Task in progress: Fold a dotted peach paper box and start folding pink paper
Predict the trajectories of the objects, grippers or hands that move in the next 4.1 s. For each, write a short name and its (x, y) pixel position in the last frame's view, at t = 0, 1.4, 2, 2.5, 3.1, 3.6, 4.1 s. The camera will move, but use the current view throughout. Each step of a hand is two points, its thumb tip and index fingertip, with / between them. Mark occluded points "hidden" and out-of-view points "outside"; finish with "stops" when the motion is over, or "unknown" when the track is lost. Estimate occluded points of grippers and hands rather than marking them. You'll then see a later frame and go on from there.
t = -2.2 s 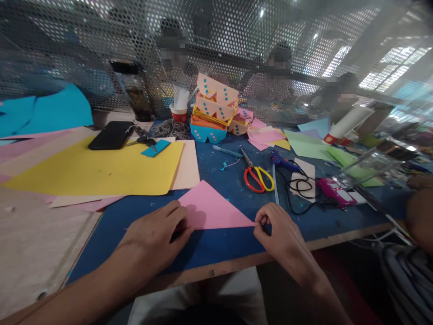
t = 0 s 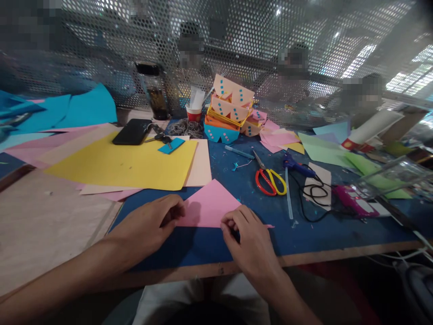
left hand: (171, 221)/(181, 216) (174, 217)/(170, 220) (164, 217)/(168, 216) (158, 218)/(161, 219) (145, 211)/(154, 213) (196, 224)/(201, 227) (197, 222)/(196, 229)

